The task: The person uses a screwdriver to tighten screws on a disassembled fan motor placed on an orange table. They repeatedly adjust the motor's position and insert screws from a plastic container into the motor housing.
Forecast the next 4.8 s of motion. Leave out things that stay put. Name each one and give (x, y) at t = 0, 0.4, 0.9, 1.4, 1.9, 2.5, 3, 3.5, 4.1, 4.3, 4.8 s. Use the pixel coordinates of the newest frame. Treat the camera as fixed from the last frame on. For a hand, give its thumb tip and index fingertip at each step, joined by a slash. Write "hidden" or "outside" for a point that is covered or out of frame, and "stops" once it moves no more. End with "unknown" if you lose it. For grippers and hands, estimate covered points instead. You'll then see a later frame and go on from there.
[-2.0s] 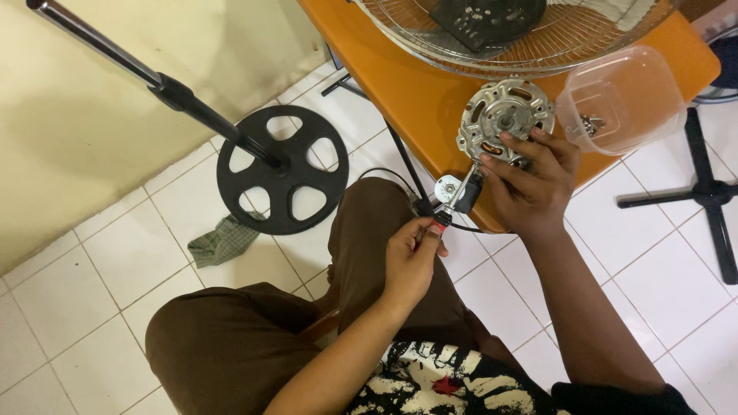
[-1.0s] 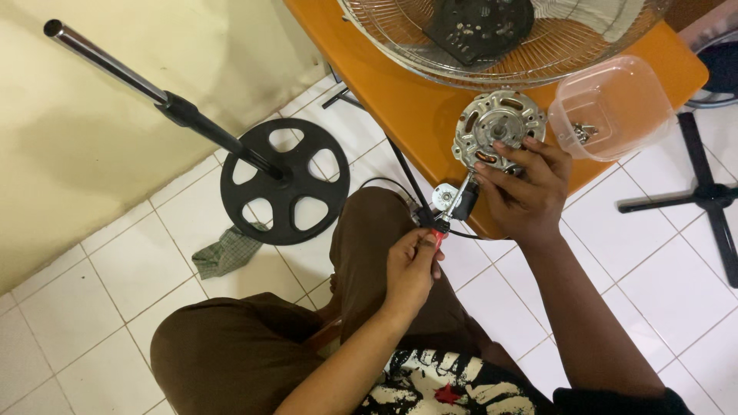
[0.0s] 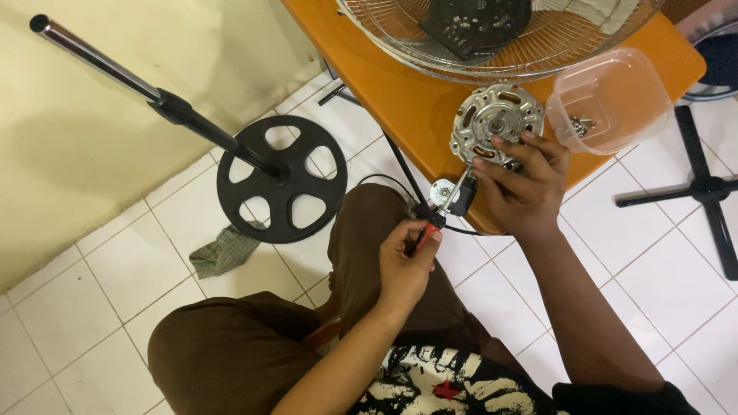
left hand: (438, 233)/(435, 229) (429, 230)/(447, 230) (438, 231)/(433, 215) (433, 228)/(445, 230) (432, 229)/(440, 223) (438, 232)/(451, 234) (442, 233)/(448, 239) (442, 234)/(446, 234) (441, 235)/(442, 225) stops

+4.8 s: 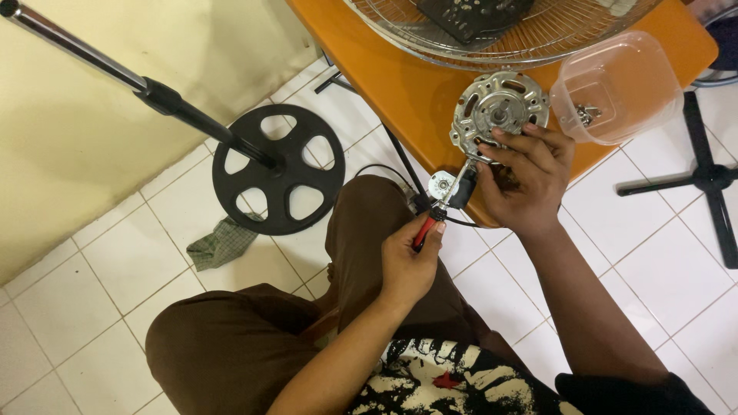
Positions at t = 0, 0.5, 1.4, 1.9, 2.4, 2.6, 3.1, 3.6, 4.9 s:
left hand: (443, 225)/(441, 211) (443, 221)/(445, 215) (441, 223)/(455, 231) (442, 224)/(454, 230) (441, 225)/(449, 228) (443, 226)/(447, 228) (443, 226)/(445, 222) (445, 226)/(444, 222) (437, 220)/(453, 231)

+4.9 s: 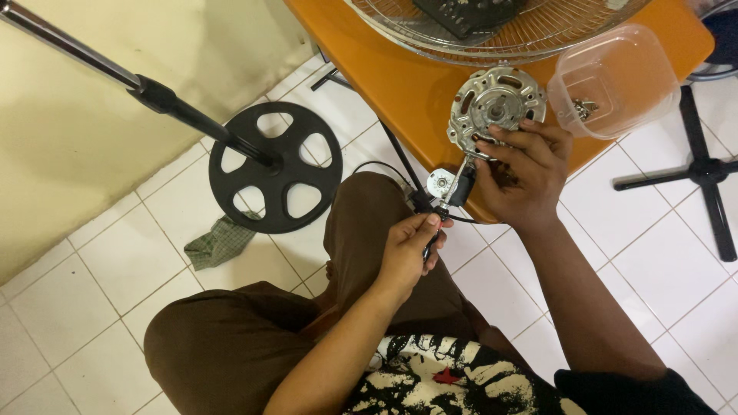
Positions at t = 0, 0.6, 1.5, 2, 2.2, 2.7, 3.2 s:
screwdriver with red and black handle: (442, 211) (436, 210) (427, 211) (435, 222) (451, 231) (459, 235) (465, 235)
left hand: (434, 216)/(451, 228) (429, 217)/(444, 225) (428, 224)/(433, 219) (438, 235)/(436, 226) (452, 245)/(448, 231) (459, 246)/(454, 230) (464, 247)/(461, 231)
right hand: (480, 160)/(482, 148) (486, 159)/(485, 139) (509, 165)/(509, 145) (611, 93)/(617, 75) (587, 97)/(587, 83) (575, 88)/(565, 83) (601, 82)/(596, 79)

